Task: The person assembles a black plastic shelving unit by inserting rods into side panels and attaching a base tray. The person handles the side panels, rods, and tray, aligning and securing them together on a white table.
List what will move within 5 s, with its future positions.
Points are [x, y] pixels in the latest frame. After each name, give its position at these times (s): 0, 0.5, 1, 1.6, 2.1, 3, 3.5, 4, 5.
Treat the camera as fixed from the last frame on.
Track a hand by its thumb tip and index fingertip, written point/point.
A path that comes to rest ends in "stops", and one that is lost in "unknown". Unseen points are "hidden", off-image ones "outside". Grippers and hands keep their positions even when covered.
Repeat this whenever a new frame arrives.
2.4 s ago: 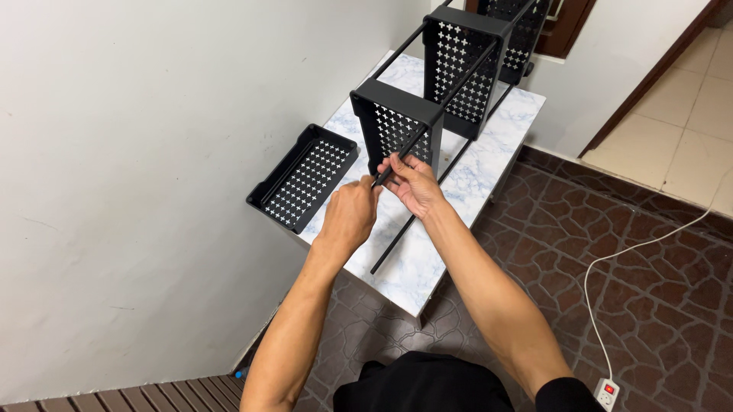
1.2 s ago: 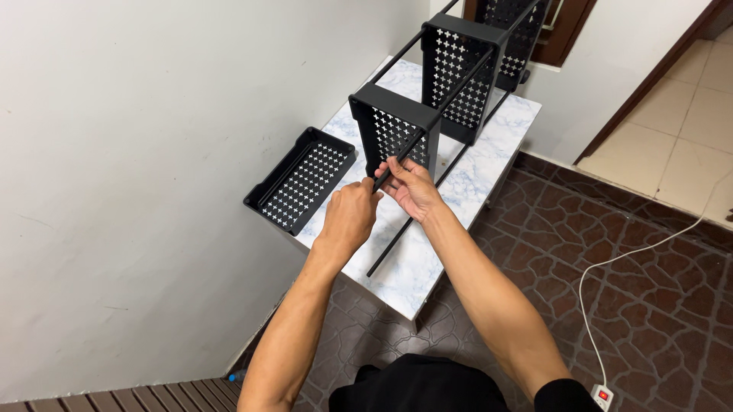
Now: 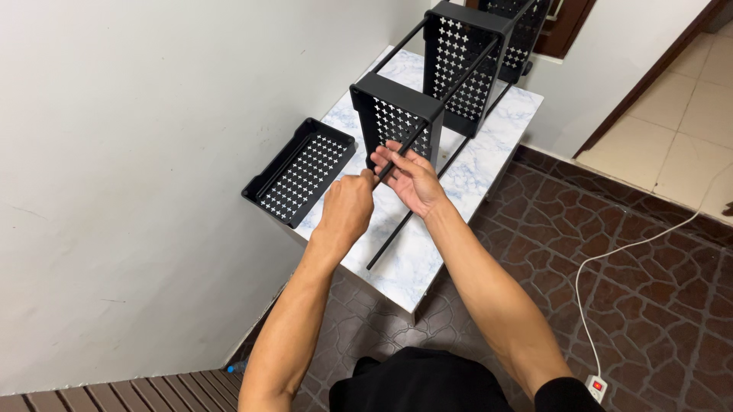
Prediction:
black rod: [389, 166] [391, 162] [391, 163] [389, 163] [387, 161] [389, 162] [388, 163] [386, 167] [331, 194]
left hand: [376, 180]/[367, 183] [378, 183]/[365, 191] [380, 182]/[367, 189] [381, 184]/[366, 190] [374, 183]/[362, 191] [374, 185]/[363, 189] [376, 189]/[364, 189] [369, 189]/[359, 192] [323, 238]/[325, 234]
right hand: [398, 156]/[391, 147] [396, 156]/[390, 146] [398, 158]/[393, 149] [393, 158]/[392, 149] [395, 157]/[390, 151] [392, 149]/[391, 153] [388, 148]/[388, 156] [385, 154]/[385, 162] [329, 196]/[325, 185]

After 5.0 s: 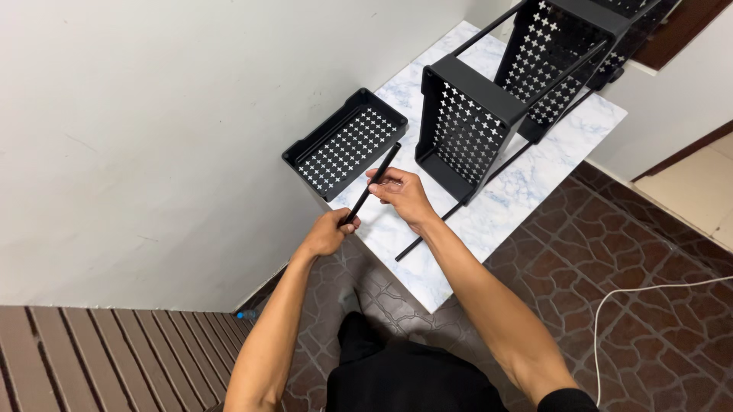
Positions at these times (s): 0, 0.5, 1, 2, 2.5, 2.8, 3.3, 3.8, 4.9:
black rod: [371, 187] [357, 141] [334, 133] [331, 138] [334, 131] [331, 124] hidden hidden hidden
left hand: [352, 228]/[355, 225] [331, 190]/[331, 185] [303, 158]/[300, 157] [307, 158]/[308, 159] [307, 157]/[307, 156] [311, 150]/[307, 149] [379, 145]/[378, 145] [462, 186]/[449, 154] [502, 155]/[492, 155]
right hand: [370, 190]/[368, 177] [360, 131]/[364, 128] [340, 136]/[341, 138] [315, 153]/[327, 152] [324, 151]/[328, 157] [357, 147]/[356, 151] [406, 205]/[399, 210] [528, 182]/[525, 182] [550, 106]/[574, 85]

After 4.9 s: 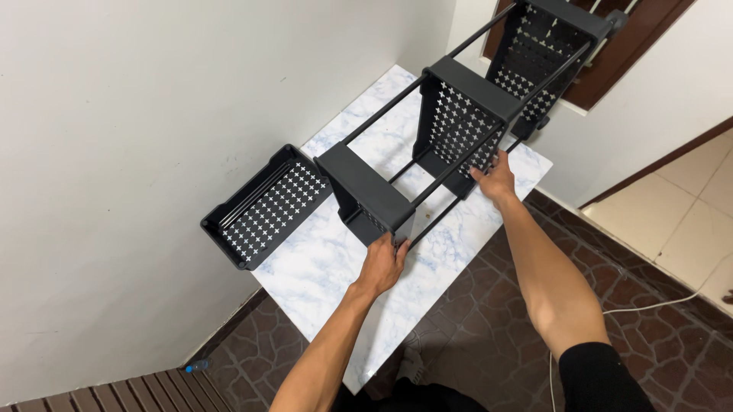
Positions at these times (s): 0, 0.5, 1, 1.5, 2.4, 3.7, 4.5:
black plastic shelving unit: [463, 126] [465, 124] [462, 140] [461, 152] [456, 155] [433, 180] [428, 179]
black rod: [376, 319] [376, 319] [376, 319] [376, 319] [376, 319] [398, 310] [403, 294]
left hand: [408, 243]/[401, 241] [418, 230]/[402, 241] [401, 209]/[404, 210] [385, 211]/[387, 212] [374, 207]/[375, 207] [381, 333]/[383, 329] [385, 313]/[386, 332]
right hand: [472, 170]/[495, 149] [493, 153]/[511, 128] [486, 143]/[501, 130] [470, 147]/[480, 142] [473, 200]/[504, 179] [440, 276]/[443, 274] [410, 295]/[406, 283]

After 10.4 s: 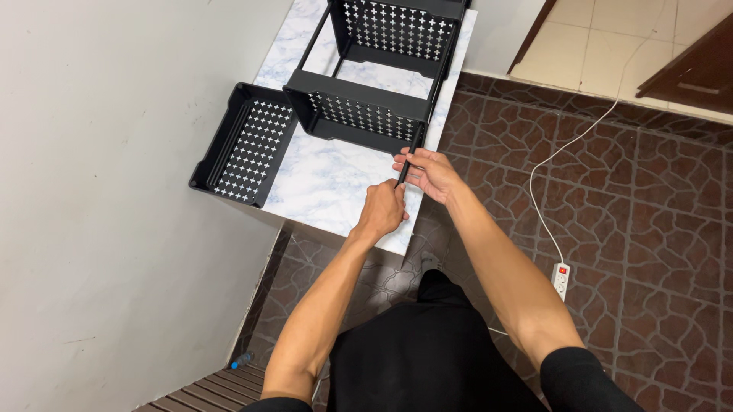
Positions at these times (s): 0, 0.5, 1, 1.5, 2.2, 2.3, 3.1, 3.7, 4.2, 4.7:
left hand: [405, 184]/[403, 197] [404, 188]/[398, 181] [403, 185]/[401, 189] [404, 183]/[398, 188] [408, 187]/[397, 177] [404, 186]/[397, 182] [399, 205]/[392, 206] [401, 198]/[399, 206] [407, 199]/[398, 201] [409, 202]/[399, 198]
right hand: [410, 155]/[404, 152] [411, 155]/[404, 152] [410, 152]/[405, 152] [411, 152]/[406, 151] [408, 153]/[410, 149] [408, 151]/[413, 150] [412, 180]/[398, 177] [411, 162]/[405, 159] [407, 168]/[401, 164] [405, 167]/[402, 165]

